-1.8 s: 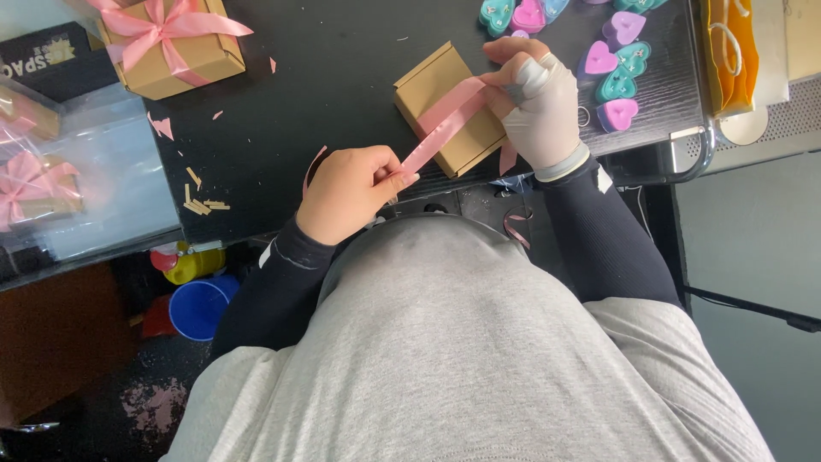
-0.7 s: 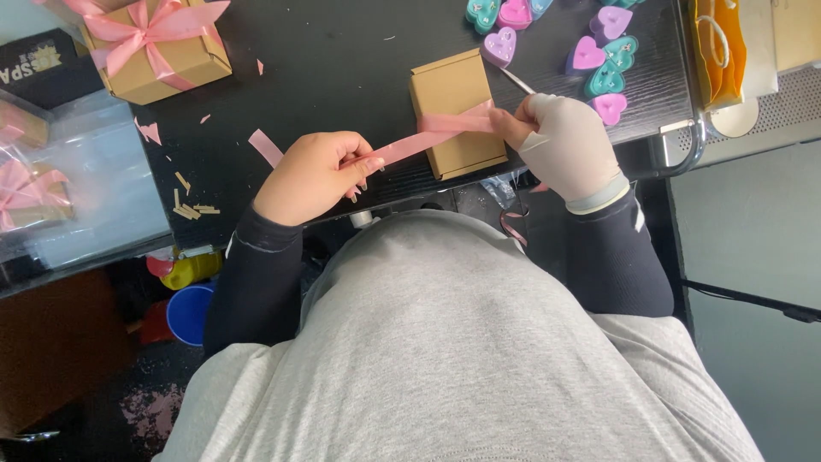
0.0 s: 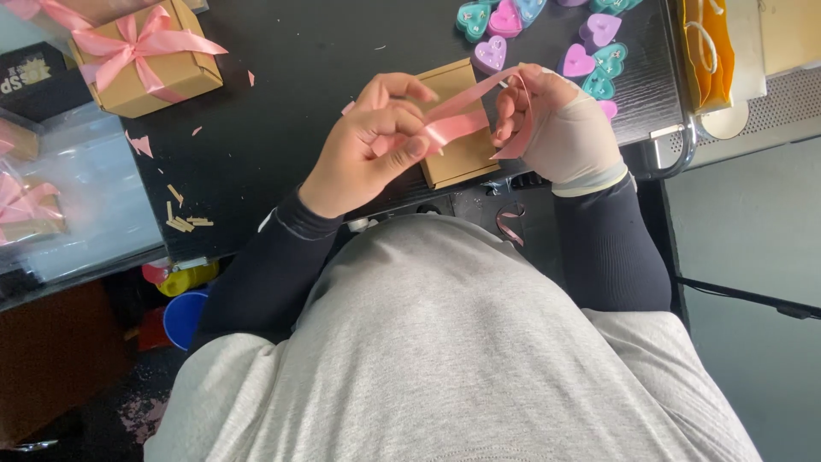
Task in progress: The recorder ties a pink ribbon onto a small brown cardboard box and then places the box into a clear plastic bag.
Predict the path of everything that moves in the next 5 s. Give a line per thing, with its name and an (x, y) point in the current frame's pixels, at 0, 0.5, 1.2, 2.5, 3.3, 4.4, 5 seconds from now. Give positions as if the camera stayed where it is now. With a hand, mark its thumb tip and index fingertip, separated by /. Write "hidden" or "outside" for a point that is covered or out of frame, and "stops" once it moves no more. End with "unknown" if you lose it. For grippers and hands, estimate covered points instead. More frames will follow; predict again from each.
small brown cardboard box: (455, 124) (455, 124) (436, 132) (447, 126) (447, 132) (442, 129) (446, 122)
pink satin ribbon: (449, 123) (459, 131) (433, 131) (430, 124) (444, 114) (466, 134) (466, 122)
left hand: (434, 146)/(438, 147) (437, 156)/(443, 147) (418, 99)/(426, 78) (407, 115)/(414, 73) (419, 114)/(432, 57) (466, 118)/(452, 25) (449, 169)/(458, 151)
right hand: (534, 69)/(511, 86) (532, 86)/(514, 104) (495, 165)/(494, 176) (479, 181)/(489, 186) (454, 159)/(450, 139) (458, 158)/(450, 118) (457, 159)/(469, 145)

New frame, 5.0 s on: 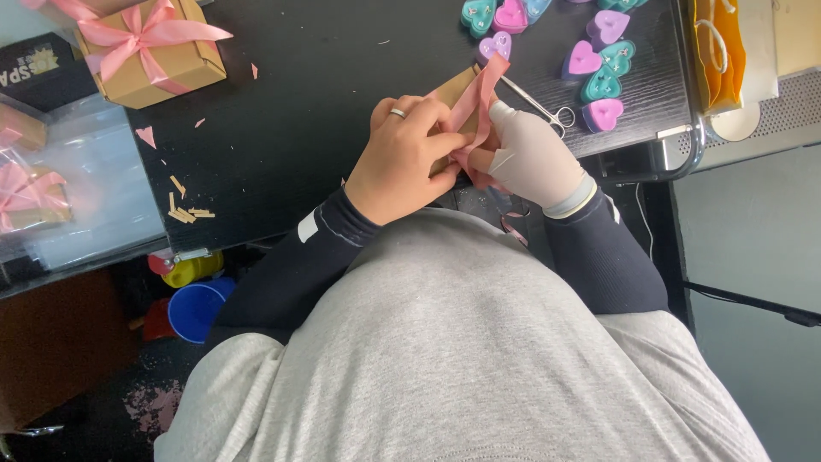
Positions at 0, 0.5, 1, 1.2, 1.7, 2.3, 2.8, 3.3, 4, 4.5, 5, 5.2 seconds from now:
small brown cardboard box: (455, 118) (457, 112) (451, 121) (444, 120) (445, 127) stops
pink satin ribbon: (475, 118) (463, 119) (454, 131) (449, 128) (444, 140) (434, 135) (432, 139) (432, 133) (427, 137) (432, 134) (432, 134) (441, 134)
left hand: (456, 166)/(465, 147) (458, 155)/(459, 150) (448, 170)/(451, 163) (440, 171)/(445, 165) (427, 133)/(423, 130) (403, 118)/(407, 124) (414, 115)/(422, 116) (408, 110)/(392, 113) (394, 147)/(393, 160) (417, 134)/(435, 128) (417, 129)/(433, 123) (427, 147)/(441, 136)
right hand: (465, 155)/(476, 142) (536, 94)/(556, 130) (459, 128)/(465, 104) (458, 127)/(484, 99) (470, 138)/(484, 137) (458, 159)/(464, 155) (466, 179)/(468, 171) (467, 172)/(474, 169) (463, 173)/(467, 166) (466, 175)/(468, 167) (466, 158)/(491, 155) (465, 140)/(491, 142)

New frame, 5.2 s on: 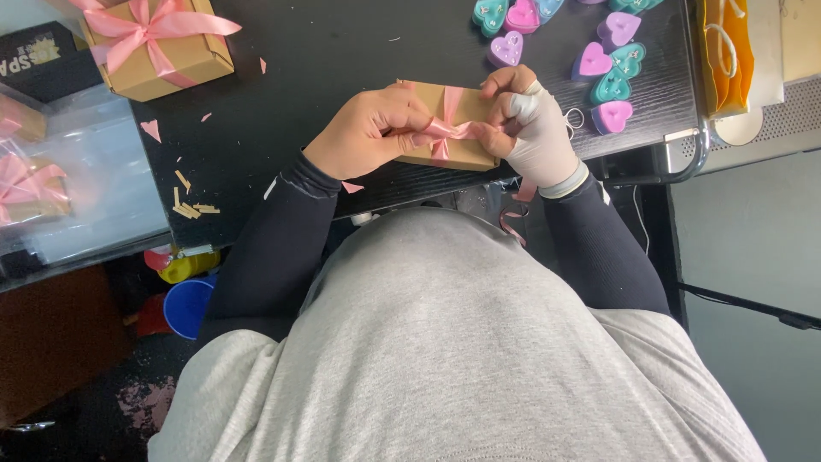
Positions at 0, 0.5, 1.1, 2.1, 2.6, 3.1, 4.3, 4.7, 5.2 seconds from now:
left hand: (432, 142)/(447, 131) (433, 130)/(442, 132) (452, 134)/(447, 96) (445, 136)/(457, 58) (447, 125)/(442, 46) (446, 129)/(446, 52) (447, 132)/(458, 127) (444, 134)/(453, 137) (446, 132)/(456, 123)
right hand: (471, 136)/(496, 139) (479, 130)/(498, 130) (538, 70)/(532, 101) (542, 83)/(546, 95) (514, 119)/(526, 95) (498, 147)/(515, 147) (451, 173)/(470, 171) (462, 142)/(482, 140) (454, 174)/(482, 132)

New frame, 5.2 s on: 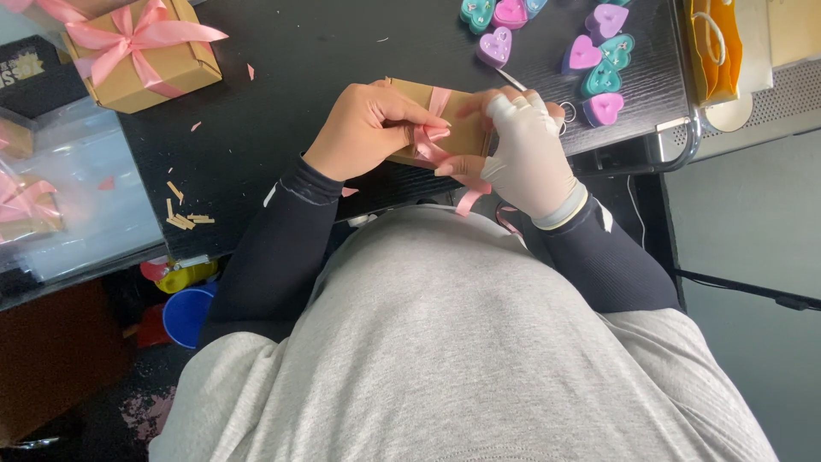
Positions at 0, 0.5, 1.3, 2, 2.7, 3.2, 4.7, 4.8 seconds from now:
small brown cardboard box: (436, 126) (437, 127) (436, 127) (436, 131) (436, 118) (431, 119) (431, 105) (433, 103)
pink satin ribbon: (431, 136) (430, 135) (435, 137) (430, 142) (432, 132) (427, 127) (423, 109) (424, 107)
left hand: (429, 133)/(439, 124) (429, 132)/(441, 124) (437, 137)/(447, 114) (429, 141)/(410, 94) (421, 138)/(422, 82) (377, 115)/(348, 91) (385, 111)/(367, 119) (385, 110)/(369, 117)
right hand: (440, 175)/(466, 132) (427, 163)/(437, 141) (443, 141)/(464, 103) (430, 156)/(447, 140) (447, 128)/(462, 123) (461, 123)/(479, 123) (467, 87)/(477, 86) (469, 86)/(479, 87)

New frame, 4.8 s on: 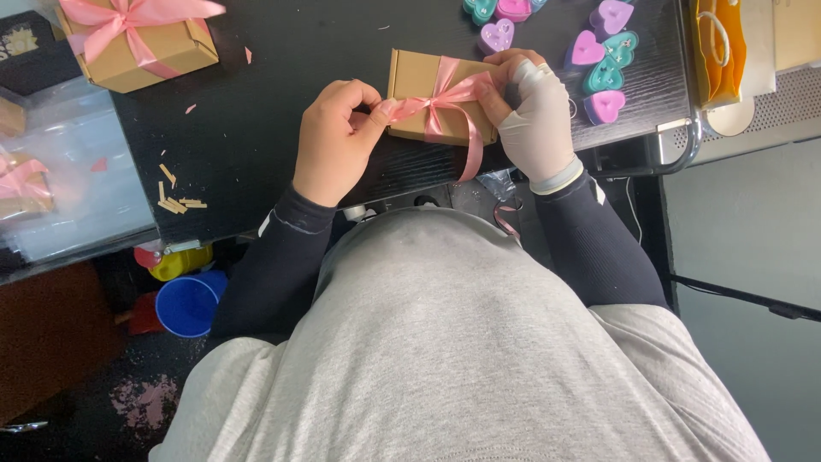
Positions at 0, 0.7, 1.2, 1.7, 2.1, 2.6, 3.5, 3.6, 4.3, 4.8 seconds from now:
small brown cardboard box: (444, 99) (447, 102) (461, 107) (425, 115) (410, 116) (410, 116) (413, 117) (408, 109) (409, 112) (407, 128)
pink satin ribbon: (435, 103) (439, 103) (446, 107) (413, 117) (404, 115) (417, 116) (403, 122) (403, 122) (403, 122) (408, 131)
small metal scissors: (573, 108) (573, 108) (573, 108) (573, 108) (573, 108) (573, 108) (558, 96) (556, 101) (547, 118) (567, 116)
left hand: (395, 104)/(379, 111) (394, 102)/(378, 108) (452, 155)/(449, 83) (398, 157)/(398, 50) (417, 144)/(414, 95) (403, 140)/(420, 121) (372, 108)/(348, 45) (368, 107)/(337, 45) (385, 66)/(369, 28) (432, 80)/(428, 27)
right hand: (481, 83)/(491, 84) (482, 89)/(499, 77) (495, 153)/(508, 120) (508, 128)/(510, 93) (479, 151)/(471, 108) (525, 110)/(493, 66) (573, 135)/(585, 126) (566, 140)/(585, 131) (550, 157)/(576, 145) (564, 163)/(558, 157)

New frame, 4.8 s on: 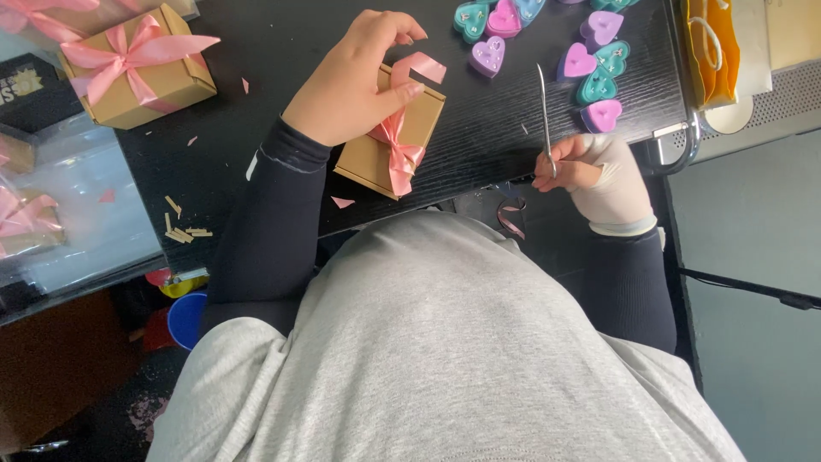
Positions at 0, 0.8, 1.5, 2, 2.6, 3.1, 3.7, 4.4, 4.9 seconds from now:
small brown cardboard box: (391, 137) (391, 137) (391, 137) (391, 137) (391, 137) (391, 137) (391, 137) (385, 146) (450, 125)
pink satin ribbon: (396, 141) (397, 156) (393, 154) (392, 149) (390, 151) (402, 153) (407, 159) (398, 148) (451, 117)
small metal scissors: (546, 126) (492, 112) (482, 84) (449, 158) (431, 183) (439, 180) (497, 148) (488, 123) (524, 63)
left hand: (419, 90)/(413, 40) (410, 76)/(385, 4) (407, 83)/(416, 71) (411, 100)/(434, 52) (399, 114)/(424, 83) (409, 104)/(437, 81) (425, 103)/(438, 81) (393, 79)/(411, 83) (415, 82)/(427, 61)
right hand: (554, 167)/(548, 161) (499, 167)/(462, 166) (478, 132)/(463, 136) (454, 204)/(467, 210) (435, 223)/(462, 231) (448, 222)/(470, 231) (497, 204)/(497, 187) (480, 187)/(449, 126) (529, 124)/(500, 82)

